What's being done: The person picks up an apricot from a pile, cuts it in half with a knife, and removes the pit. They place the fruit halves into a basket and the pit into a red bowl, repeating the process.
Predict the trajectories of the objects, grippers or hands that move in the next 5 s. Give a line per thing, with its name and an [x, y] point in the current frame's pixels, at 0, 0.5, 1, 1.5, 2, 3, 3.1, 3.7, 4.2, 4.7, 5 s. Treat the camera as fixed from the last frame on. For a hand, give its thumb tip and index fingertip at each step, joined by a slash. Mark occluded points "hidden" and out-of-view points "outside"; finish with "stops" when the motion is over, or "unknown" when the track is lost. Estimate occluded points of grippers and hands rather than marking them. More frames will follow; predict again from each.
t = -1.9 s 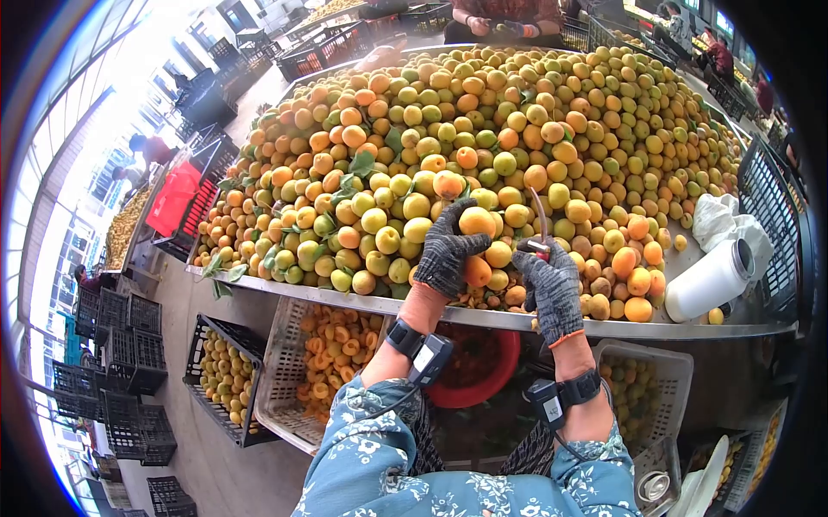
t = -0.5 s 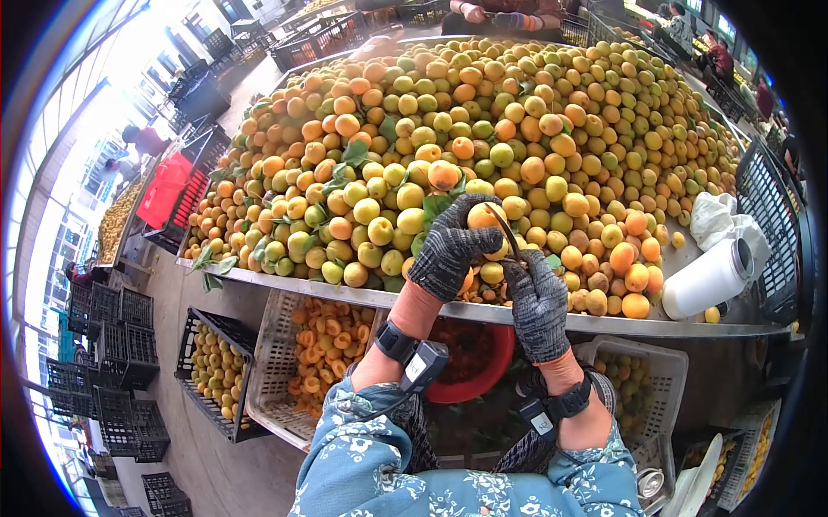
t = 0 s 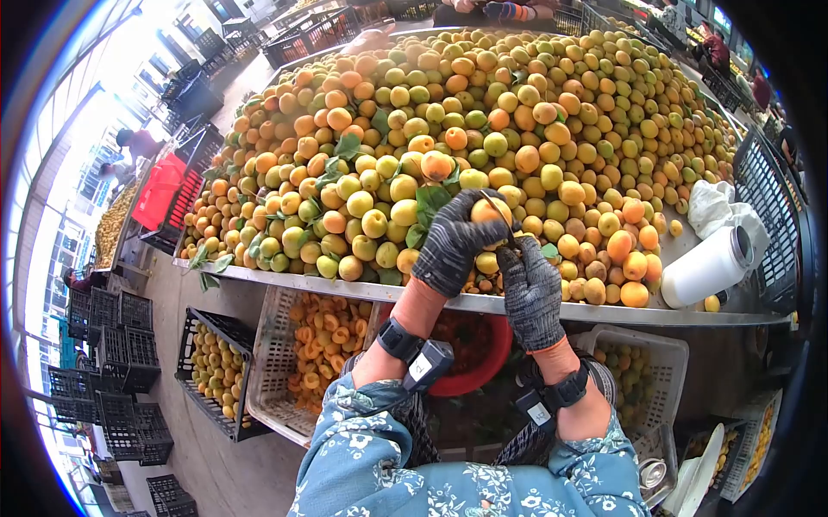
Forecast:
curved knife with red handle: [510, 235] [506, 239] [515, 234] [507, 237] [499, 239] [562, 221] [565, 221] [575, 219] [570, 213] [612, 218] [620, 218]
yellow-orange apricot: [489, 215] [489, 214] [502, 222] [498, 226] [488, 220] [513, 244] [515, 242] [503, 249] [493, 254] [511, 279] [525, 287]
left hand: [502, 226]/[502, 203] [480, 195]/[496, 198] [497, 204]/[504, 201] [496, 202]/[507, 207] [473, 195]/[485, 201] [512, 245]/[521, 227] [518, 252]/[526, 224] [453, 221]/[496, 236] [496, 248]/[509, 250] [523, 316]/[532, 262] [535, 315]/[541, 268]
right hand: [504, 252]/[507, 241] [499, 254]/[505, 234] [503, 254]/[507, 243] [500, 256]/[509, 239] [492, 253]/[488, 243] [534, 248]/[529, 220] [540, 245]/[532, 220] [543, 246]/[534, 216] [543, 222]/[540, 210] [601, 204]/[582, 203] [601, 207]/[588, 209]

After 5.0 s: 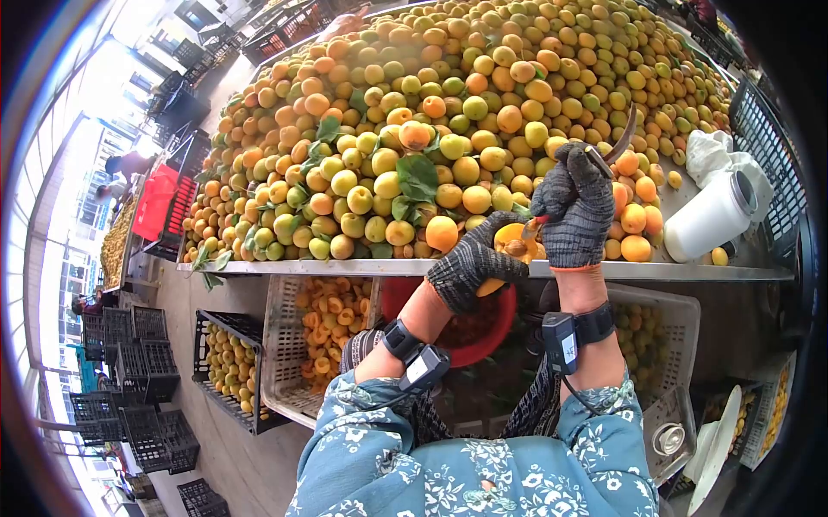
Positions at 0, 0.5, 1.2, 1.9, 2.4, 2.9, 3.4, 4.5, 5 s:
curved knife with red handle: [602, 162] [583, 167] [593, 163] [458, 229] [538, 179] [548, 173] [515, 181] [486, 196] [513, 190]
yellow-orange apricot: [514, 246] [511, 241] [494, 226] [399, 203] hidden hidden hidden hidden hidden
orange apricot with red blush: [441, 233] [441, 233] [441, 233] [441, 233] [441, 233] [442, 227] [451, 183] [427, 195] [437, 200]
left hand: [527, 273]/[529, 225] [531, 271]/[540, 264] [517, 245]/[505, 211] [420, 221]/[406, 189] [306, 275]/[289, 260] [452, 243]/[429, 218] [453, 195]/[451, 161] [432, 201]/[423, 174] [451, 217]/[437, 172]
right hand: [580, 152]/[567, 156] [546, 162]/[546, 161] [560, 154]/[558, 169] [455, 257]/[458, 249] [502, 191]/[502, 187] [517, 182]/[518, 177] [503, 185]/[503, 188] [482, 201]/[475, 211] [513, 184]/[498, 197]

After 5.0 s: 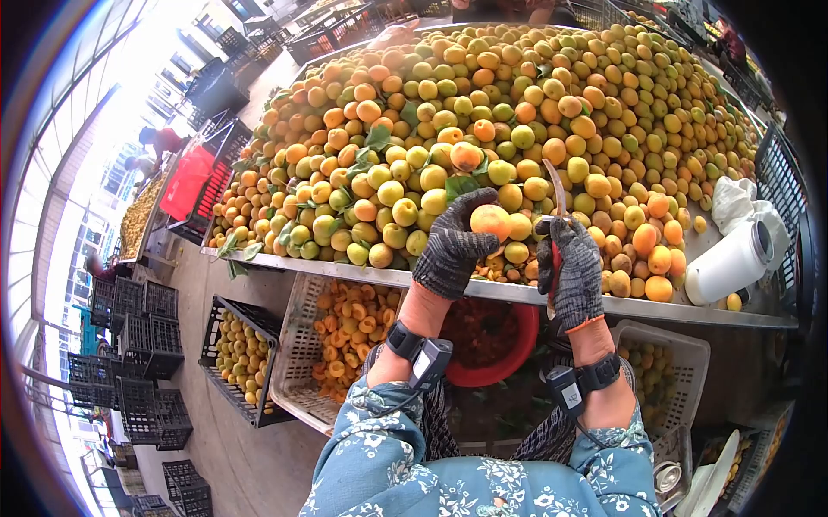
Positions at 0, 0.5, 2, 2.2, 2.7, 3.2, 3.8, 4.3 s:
curved knife with red handle: [559, 222] [564, 223] [579, 218] [588, 219] [602, 227] [593, 232] [583, 234] [602, 226]
orange apricot with red blush: [489, 224] [494, 235] [505, 235] [506, 226] [508, 138] [530, 146] hidden hidden
left hand: [502, 242]/[491, 196] [513, 264]/[498, 209] [525, 246]/[514, 224] [496, 209]/[508, 213] [509, 125]/[506, 127] [529, 130]/[527, 143] [491, 69]/[490, 70] [464, 124]/[457, 115]
right hand: [560, 217]/[544, 228] [566, 216]/[548, 226] [573, 216]/[566, 226] [581, 218]/[576, 225] [600, 222]/[587, 230] [592, 230]/[583, 235] [581, 230]/[568, 237] [602, 221]/[592, 230]

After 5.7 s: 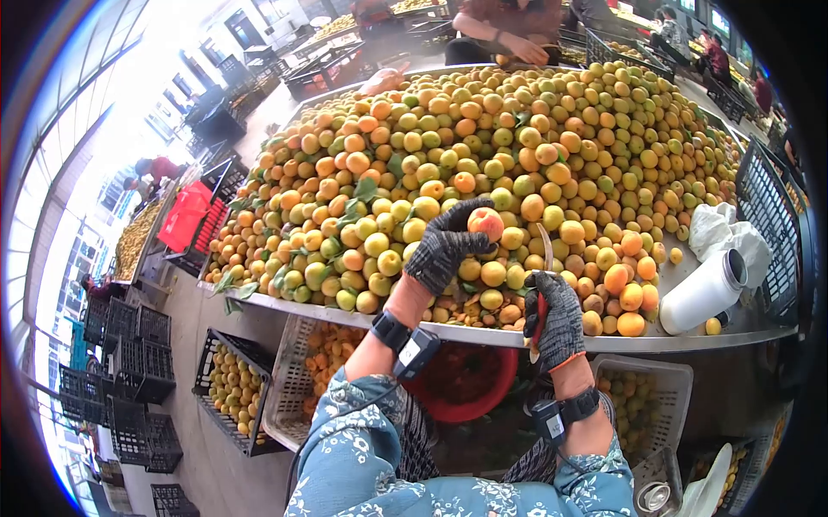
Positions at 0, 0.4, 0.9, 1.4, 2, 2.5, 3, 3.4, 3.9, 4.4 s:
curved knife with red handle: [545, 275] [514, 277] [513, 276] [500, 283] [489, 289] [494, 284] [499, 274] [497, 270] [493, 285] [478, 281]
orange apricot with red blush: [485, 225] [447, 257] [436, 249] [453, 263] [458, 266] [474, 272] [485, 270] [488, 272] [484, 269] [477, 272]
left hand: [488, 239]/[488, 203] [444, 261]/[455, 241] [418, 244]/[442, 242] [456, 276]/[457, 244] [451, 268]/[467, 248] [474, 269]/[483, 262] [482, 264]/[493, 260] [484, 268]/[495, 265] [468, 254]/[483, 253] [466, 258]/[475, 262]
right hand: [544, 273]/[533, 281] [509, 273]/[503, 282] [502, 277]/[506, 278] [503, 285]/[495, 287] [490, 297]/[485, 300] [492, 297]/[486, 293] [495, 293]/[493, 285] [495, 291]/[493, 283] [488, 299]/[494, 283] [472, 295]/[474, 283]

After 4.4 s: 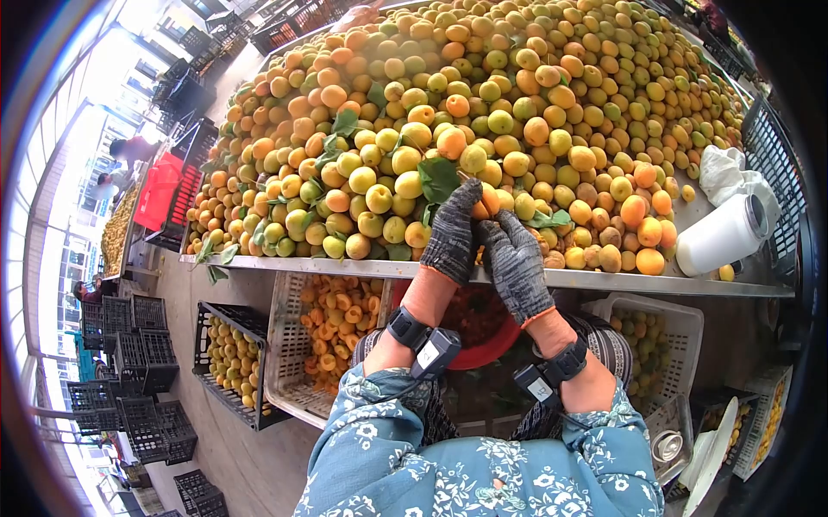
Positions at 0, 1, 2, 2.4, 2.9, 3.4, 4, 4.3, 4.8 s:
curved knife with red handle: [486, 211] [545, 195] [578, 190] [574, 187] [567, 191] [574, 190] [550, 200] [543, 200] [509, 212]
orange apricot with red blush: [484, 200] [515, 226] [525, 217] [519, 207] [515, 205] [521, 205] [508, 196] [495, 196] [480, 181]
left hand: [470, 185]/[480, 189] [507, 206]/[523, 201] [490, 186]/[527, 198] [518, 220]/[519, 208] [512, 208]/[511, 200] [511, 196]/[517, 200] [500, 215]/[497, 189] [491, 203]/[498, 184] [474, 184]/[488, 177]
right hand: [481, 228]/[482, 214] [513, 244]/[514, 198] [543, 223]/[532, 192] [541, 214]/[533, 184] [534, 211]/[534, 188] [539, 207]/[538, 192] [518, 212]/[519, 201] [516, 214]/[519, 209] [504, 226]/[503, 225]

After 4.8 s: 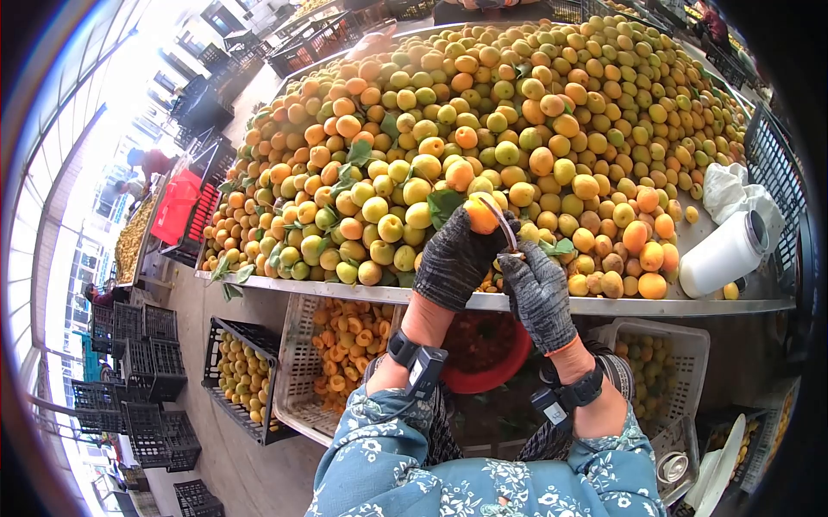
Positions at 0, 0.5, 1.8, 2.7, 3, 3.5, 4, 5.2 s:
curved knife with red handle: [511, 243] [507, 236] [500, 250] [491, 244] [539, 224] [540, 232] [573, 220] [558, 313]
orange apricot with red blush: [484, 213] [488, 220] [483, 229] [473, 226] [473, 228] [509, 247] [517, 236] [456, 227]
left hand: [478, 217]/[492, 209] [469, 213]/[493, 210] [470, 217]/[483, 227] [461, 210]/[475, 219] [452, 209]/[476, 213] [496, 231]/[517, 241] [478, 218]/[507, 224] [433, 208]/[476, 218]
right hand: [505, 257]/[506, 255] [503, 256]/[510, 233] [490, 263]/[498, 238] [491, 263]/[490, 257] [508, 249]/[521, 225] [506, 267]/[510, 224] [546, 238]/[533, 213] [560, 386]/[511, 349]

